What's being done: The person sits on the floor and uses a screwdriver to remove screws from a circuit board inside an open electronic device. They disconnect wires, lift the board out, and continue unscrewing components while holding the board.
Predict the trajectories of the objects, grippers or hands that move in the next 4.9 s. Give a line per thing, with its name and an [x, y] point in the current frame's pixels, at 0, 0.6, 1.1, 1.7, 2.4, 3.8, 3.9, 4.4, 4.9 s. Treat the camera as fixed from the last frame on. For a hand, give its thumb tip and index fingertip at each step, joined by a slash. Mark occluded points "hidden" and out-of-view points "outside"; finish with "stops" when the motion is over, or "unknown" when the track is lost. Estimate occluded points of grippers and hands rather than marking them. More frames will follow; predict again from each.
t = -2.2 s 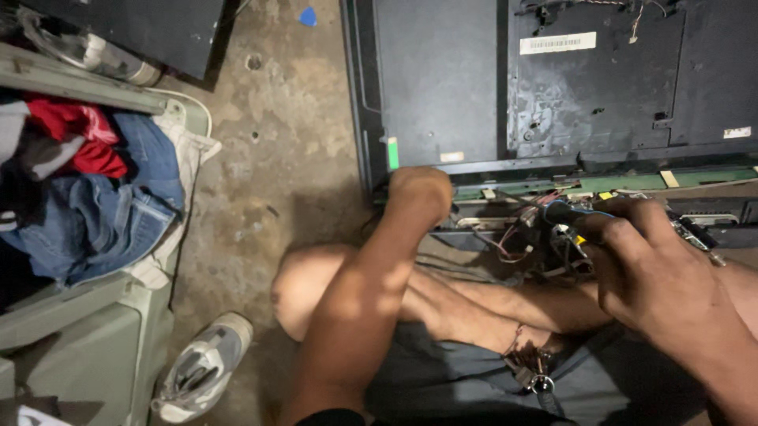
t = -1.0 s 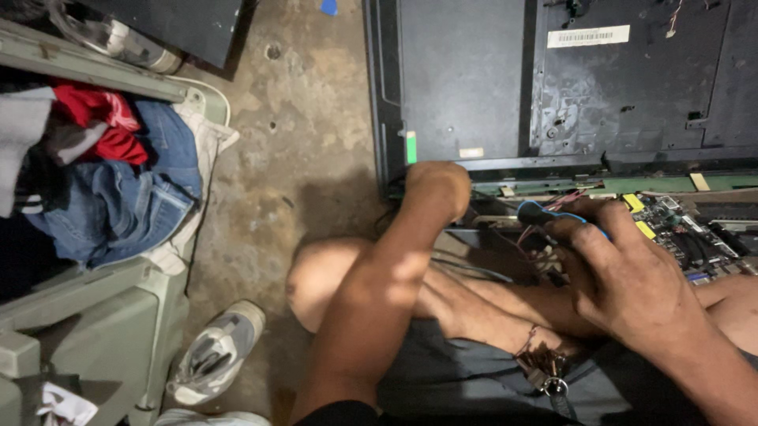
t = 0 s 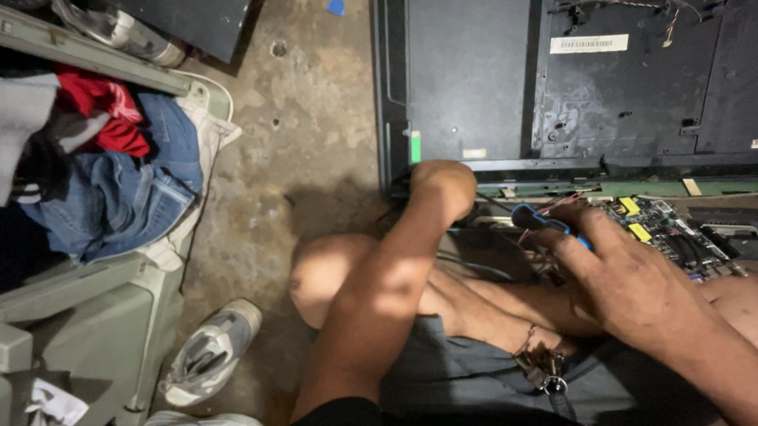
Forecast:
blue and black screwdriver: [532, 219] [509, 207] [517, 208] [524, 208] [552, 234] [506, 237] [510, 243] [578, 253] [575, 249]
left hand: [453, 200]/[456, 197] [460, 141]/[449, 140] [461, 143]/[458, 139] [468, 177]/[461, 166] [465, 155]/[444, 149] [472, 158]/[451, 151] [471, 154]/[452, 149] [461, 167]/[447, 164] [458, 167]/[445, 166]
right hand: [572, 282]/[541, 235] [555, 258]/[508, 236] [544, 242]/[553, 183] [523, 220]/[565, 178] [556, 279]/[535, 249] [528, 290]/[495, 265] [532, 297]/[495, 274] [607, 304]/[588, 272] [601, 292]/[591, 262]

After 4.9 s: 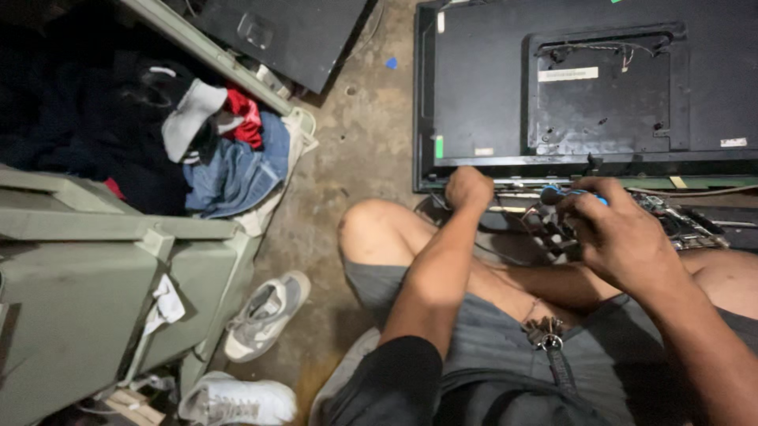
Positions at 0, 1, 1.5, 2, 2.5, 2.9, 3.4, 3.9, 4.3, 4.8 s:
blue and black screwdriver: [557, 195] [560, 192] [527, 182] [476, 183] [464, 178] [455, 185] [533, 182] [606, 183] [615, 189] [604, 175]
left hand: [484, 180]/[475, 182] [488, 179]/[476, 183] [399, 98]/[406, 98] [427, 193]/[424, 194] [416, 199]/[414, 197] [417, 202]/[415, 196] [427, 209]/[426, 199] [432, 199]/[449, 195] [437, 196]/[453, 192] [436, 195]/[455, 192]
right hand: [580, 229]/[568, 203] [577, 222]/[572, 200] [545, 208]/[545, 190] [505, 216]/[483, 190] [480, 208]/[472, 190] [484, 214]/[462, 196] [560, 207]/[549, 188] [631, 206]/[627, 189] [638, 213]/[640, 200] [632, 200]/[620, 176]

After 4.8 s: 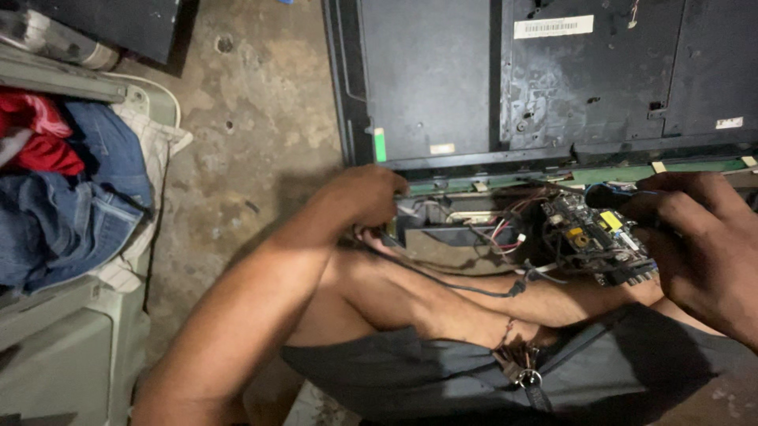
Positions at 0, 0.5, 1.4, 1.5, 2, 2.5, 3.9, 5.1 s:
blue and black screwdriver: [609, 196] [597, 192] [612, 198] [613, 194] [560, 229] [611, 190] [633, 210] outside
circuit board with yellow components: [597, 234] [597, 234] [597, 234] [597, 234] [597, 234] [597, 234] [599, 232] [640, 230]
left hand: [382, 208]/[405, 193] [381, 207]/[409, 193] [381, 205]/[405, 196] [382, 203]/[406, 195] [390, 198]/[410, 190] [434, 178]/[437, 161] [530, 174]/[520, 175] [586, 173]/[572, 171]
right hand: [645, 235]/[633, 203] [598, 217]/[602, 180] [626, 233]/[676, 163] [635, 212]/[664, 188] [538, 260]/[541, 191] [641, 209]/[686, 191] [665, 282]/[648, 227] outside

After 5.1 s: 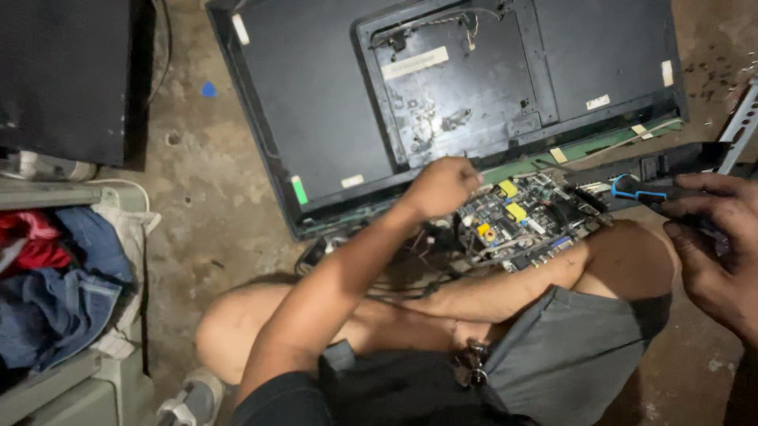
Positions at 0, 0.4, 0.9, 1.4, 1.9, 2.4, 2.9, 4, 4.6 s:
blue and black screwdriver: [635, 191] [638, 184] [636, 179] [620, 169] [618, 163] [592, 156] [575, 152] [577, 167] [568, 160]
left hand: [479, 180]/[473, 180] [496, 180]/[485, 182] [501, 186]/[497, 189] [496, 191]/[487, 196] [496, 189]/[492, 187] [501, 182]/[493, 181] [501, 188]/[492, 186] stops
right hand: [671, 223]/[678, 213] [679, 216]/[690, 215] [672, 210]/[679, 202] [662, 208]/[647, 180] [650, 189]/[645, 170] [621, 181]/[616, 160] [624, 200]/[599, 147] [609, 190]/[600, 155] [627, 199]/[588, 145]

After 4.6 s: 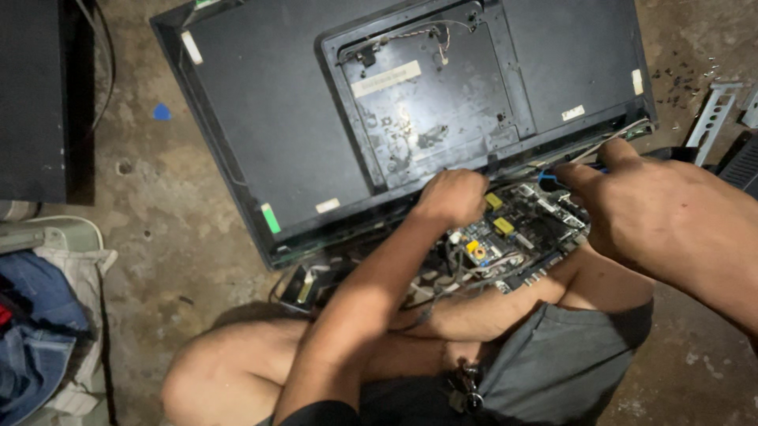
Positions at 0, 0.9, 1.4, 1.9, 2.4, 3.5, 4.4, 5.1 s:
blue and black screwdriver: [552, 180] [550, 171] [564, 177] [587, 171] [576, 167] [553, 181] [557, 195] [572, 188]
right hand: [616, 222]/[571, 164] [603, 214]/[562, 163] [575, 176]/[606, 173] [624, 181]/[603, 155] [613, 178]/[595, 153] [614, 219]/[576, 171] [594, 237]/[569, 198] [587, 227]/[573, 184]

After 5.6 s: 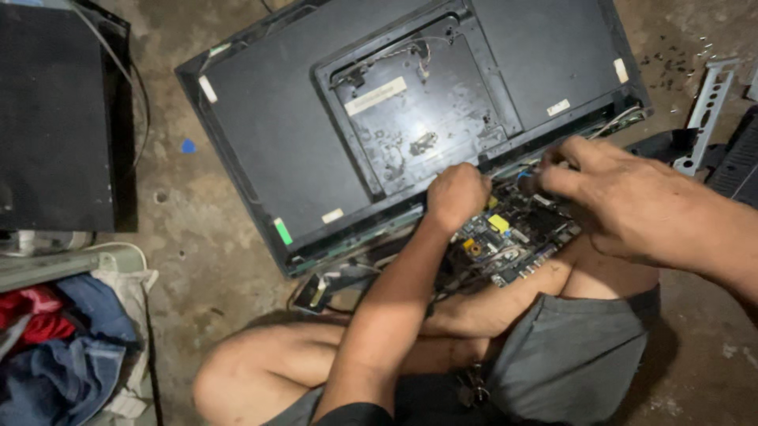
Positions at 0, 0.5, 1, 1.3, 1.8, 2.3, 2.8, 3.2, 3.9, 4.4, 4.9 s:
blue and black screwdriver: [532, 182] [537, 177] [539, 178] [533, 178] [544, 181] [578, 174] [671, 197] [720, 172] [655, 153] [619, 150] [607, 152]
left hand: [489, 179]/[474, 187] [485, 181]/[473, 189] [481, 182]/[471, 189] [480, 183]/[470, 189] [481, 180]/[472, 186] [481, 177]/[471, 184] [533, 178]/[530, 153] [500, 162]/[504, 161] [498, 182]/[495, 184] [505, 188]/[498, 189] [508, 183]/[507, 181]
right hand: [569, 231]/[525, 175] [575, 209]/[545, 169] [555, 198]/[578, 168] [557, 210]/[555, 176] [563, 208]/[576, 174] [616, 209]/[597, 175] [729, 241]/[727, 208] outside [693, 183]/[694, 149] [656, 177]/[644, 143] [649, 180]/[637, 147]

